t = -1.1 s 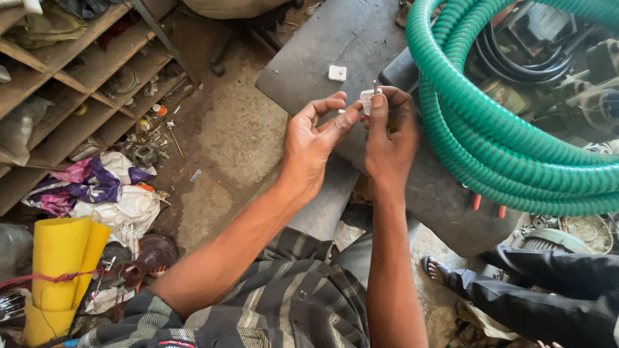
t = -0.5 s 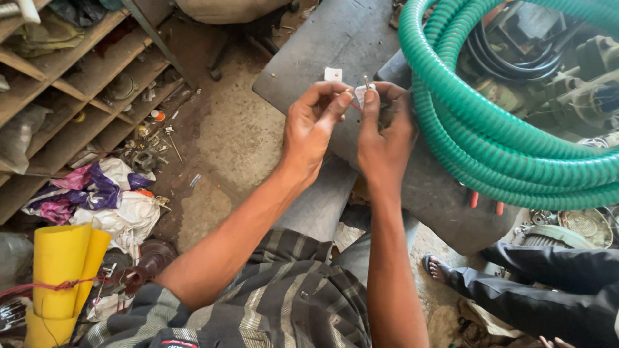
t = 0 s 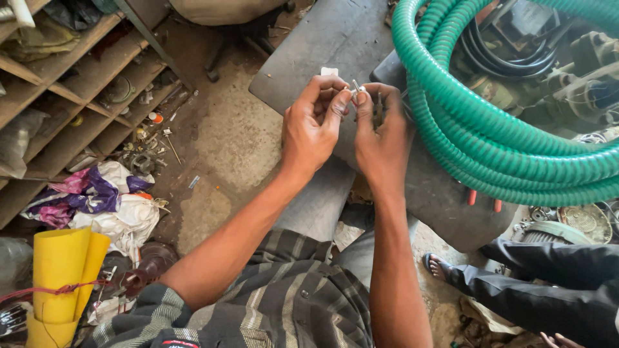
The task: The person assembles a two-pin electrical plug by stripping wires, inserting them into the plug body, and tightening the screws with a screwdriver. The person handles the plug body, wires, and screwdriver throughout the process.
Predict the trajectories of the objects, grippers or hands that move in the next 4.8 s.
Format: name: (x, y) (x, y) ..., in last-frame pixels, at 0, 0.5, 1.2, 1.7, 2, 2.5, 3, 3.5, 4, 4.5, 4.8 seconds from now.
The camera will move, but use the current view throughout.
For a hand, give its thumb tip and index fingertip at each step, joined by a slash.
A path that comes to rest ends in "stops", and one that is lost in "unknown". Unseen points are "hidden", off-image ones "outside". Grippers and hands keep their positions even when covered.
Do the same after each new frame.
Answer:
white two-pin plug body with attached cable: (356, 93) (354, 94) (356, 97) (362, 100) (364, 102) (361, 104) (359, 104) (364, 104) (355, 102) (353, 107) (338, 91)
small yellow screwdriver: hidden hidden hidden hidden hidden hidden (396, 119) (400, 115) (401, 114) (384, 125) (377, 129)
left hand: (348, 93)/(344, 88) (349, 97)/(347, 91) (351, 99)/(355, 86) (352, 103)/(359, 93) (352, 108)/(360, 95) (355, 112)/(359, 102) (356, 112)/(355, 87) (361, 107)/(368, 93) (357, 113)/(364, 92) (345, 107)/(349, 92) (329, 91)/(333, 76)
right hand: (361, 94)/(365, 94) (360, 94)/(360, 94) (364, 92)/(361, 91) (364, 98)/(367, 94) (364, 98)/(368, 93) (361, 105)/(366, 97) (365, 102)/(369, 96) (365, 105)/(370, 97) (362, 105)/(371, 102) (379, 133)/(383, 121) (372, 147)/(378, 118)

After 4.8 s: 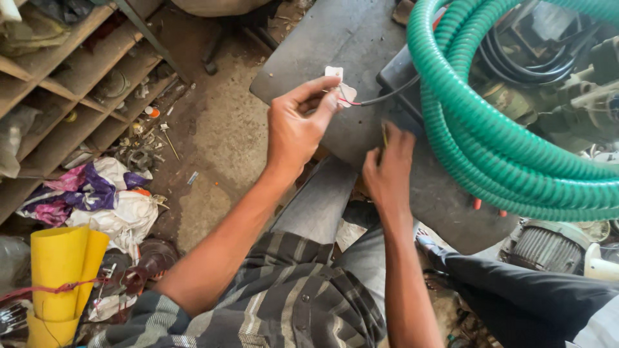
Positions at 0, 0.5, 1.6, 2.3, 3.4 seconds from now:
white two-pin plug body with attached cable: (344, 95) (334, 70) (336, 83) (338, 85) (343, 89)
white square plug cover: (334, 73) hidden (352, 86) (362, 129) (353, 90)
small yellow screwdriver: (384, 134) hidden hidden (382, 114) (382, 114)
left hand: (335, 95)/(339, 79) (322, 69)/(324, 52) (326, 80)/(329, 63) (329, 84)/(333, 68) (340, 90)/(345, 72)
right hand: (378, 151)/(384, 121) (357, 101)/(356, 67) (349, 89)/(360, 76) (364, 138)/(368, 119) (351, 104)/(364, 78)

